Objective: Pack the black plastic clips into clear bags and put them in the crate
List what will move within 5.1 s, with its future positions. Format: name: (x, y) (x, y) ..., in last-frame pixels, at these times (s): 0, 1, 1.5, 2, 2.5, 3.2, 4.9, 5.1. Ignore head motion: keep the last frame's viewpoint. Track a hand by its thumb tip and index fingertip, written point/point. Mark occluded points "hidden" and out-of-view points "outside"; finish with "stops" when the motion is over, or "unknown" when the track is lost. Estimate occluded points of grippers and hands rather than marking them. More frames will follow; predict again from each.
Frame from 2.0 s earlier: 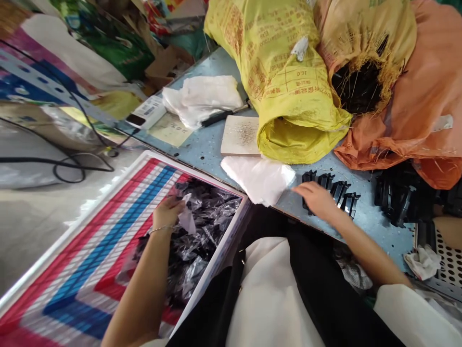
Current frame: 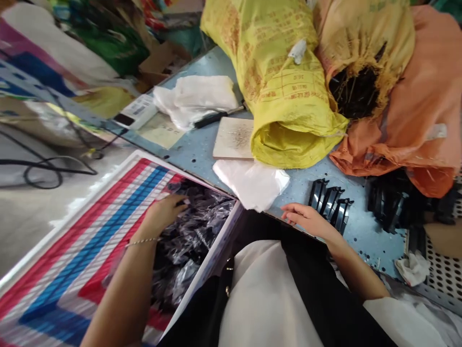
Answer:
black plastic clip: (316, 196) (288, 180) (282, 203) (260, 197) hidden hidden hidden hidden
black plastic clip: (330, 204) (330, 204) (330, 204) (330, 204) (330, 204) (310, 178) hidden hidden
black plastic clip: (342, 216) (342, 216) (342, 216) (342, 216) (342, 216) (342, 216) (342, 216) (320, 217)
left hand: (192, 201)/(187, 199) (269, 184)/(266, 185) (259, 188)/(272, 173) (264, 222)/(275, 212) unknown
right hand: (287, 215)/(280, 210) (285, 191)/(277, 195) (288, 211)/(278, 222) (272, 214)/(266, 211) (341, 195)/(332, 190) (316, 188)/(311, 187) (347, 207)/(334, 204) (331, 208)/(322, 204)

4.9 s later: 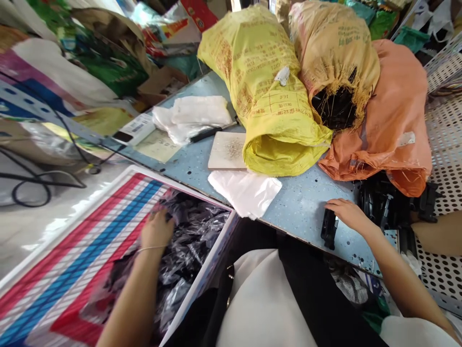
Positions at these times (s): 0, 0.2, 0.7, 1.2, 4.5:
black plastic clip: (329, 228) (308, 220) (288, 183) (278, 170) hidden
right hand: (336, 210)/(324, 209) (321, 212)/(313, 209) (286, 197)/(281, 201) (274, 185)/(271, 189) (311, 180)/(307, 170)

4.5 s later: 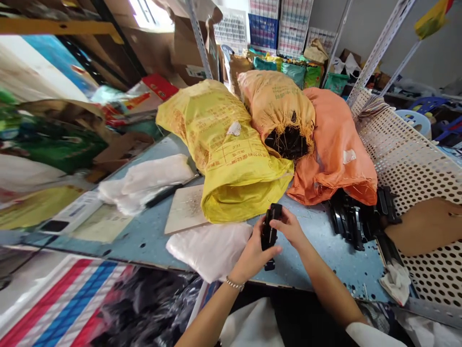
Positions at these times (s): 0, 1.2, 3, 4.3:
black plastic clip: (271, 234) (263, 253) (257, 228) (274, 243)
left hand: (277, 243)/(266, 216) (272, 244)/(271, 221) (263, 225)/(260, 210) (277, 209)/(278, 200)
right hand: (270, 220)/(269, 208) (284, 233)/(291, 225) (269, 244)/(276, 256) unknown

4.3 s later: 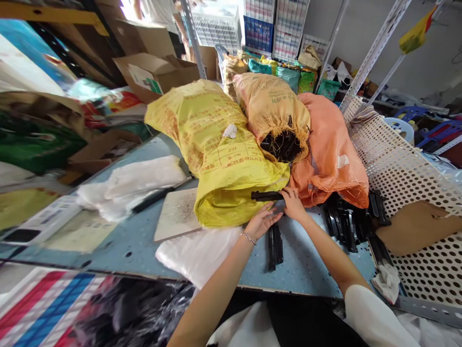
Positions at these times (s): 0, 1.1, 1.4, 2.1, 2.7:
black plastic clip: (269, 197) (258, 240) (256, 245) (259, 248) (254, 260)
left hand: (274, 213)/(274, 204) (267, 236)/(254, 215) (266, 238)/(260, 218) (269, 244)/(262, 223) (265, 247)/(270, 240)

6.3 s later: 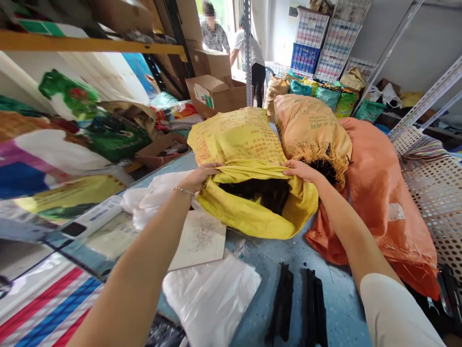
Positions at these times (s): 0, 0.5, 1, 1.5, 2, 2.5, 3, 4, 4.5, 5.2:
black plastic clip: hidden hidden hidden (271, 274) (271, 302) (268, 287) (276, 307) (297, 312) stops
black plastic clip: hidden hidden hidden hidden hidden hidden hidden (272, 297) (262, 284) (274, 296)
left hand: (223, 169)/(225, 167) (209, 154)/(208, 153) (246, 222)/(247, 201) (279, 279)/(277, 260) (283, 292)/(275, 279) (271, 283)/(267, 271) (276, 286)/(279, 276) (282, 300)/(276, 296) (270, 280)/(272, 274) (272, 285)/(274, 274)
right hand: (282, 172)/(281, 168) (269, 238)/(265, 244) (263, 193)/(262, 186) (297, 288)/(291, 274) (289, 288)/(285, 299) (276, 338)/outside (266, 212)/(273, 209) (279, 263)/(282, 262) (263, 335)/(266, 339) (275, 210)/(284, 203)

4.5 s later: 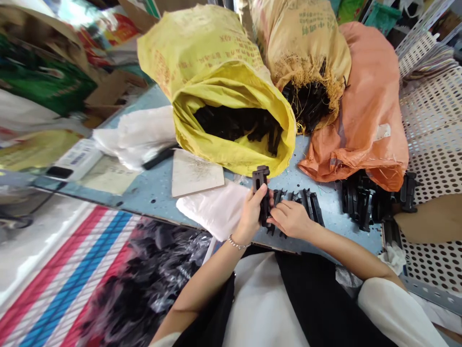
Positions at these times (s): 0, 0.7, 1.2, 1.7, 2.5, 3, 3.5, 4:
black plastic clip: (261, 196) (273, 210) (275, 210) stops
black plastic clip: hidden hidden (277, 195) (268, 199) (269, 219) (258, 214) (259, 237) (238, 274)
left hand: (267, 184)/(269, 186) (271, 200)/(271, 194) (282, 193)/(281, 188) (273, 194)/(273, 193) (275, 214)/(278, 216) (263, 206)/(263, 207) (260, 225)/(266, 222) (248, 259)/(256, 275)
right hand: (266, 220)/(269, 224) (268, 143)/(276, 138) (286, 195)/(286, 189) (282, 181)/(280, 197) (268, 252)/(276, 249) (302, 218)/(308, 204) (265, 266)/(270, 254) (255, 269)/(247, 260)

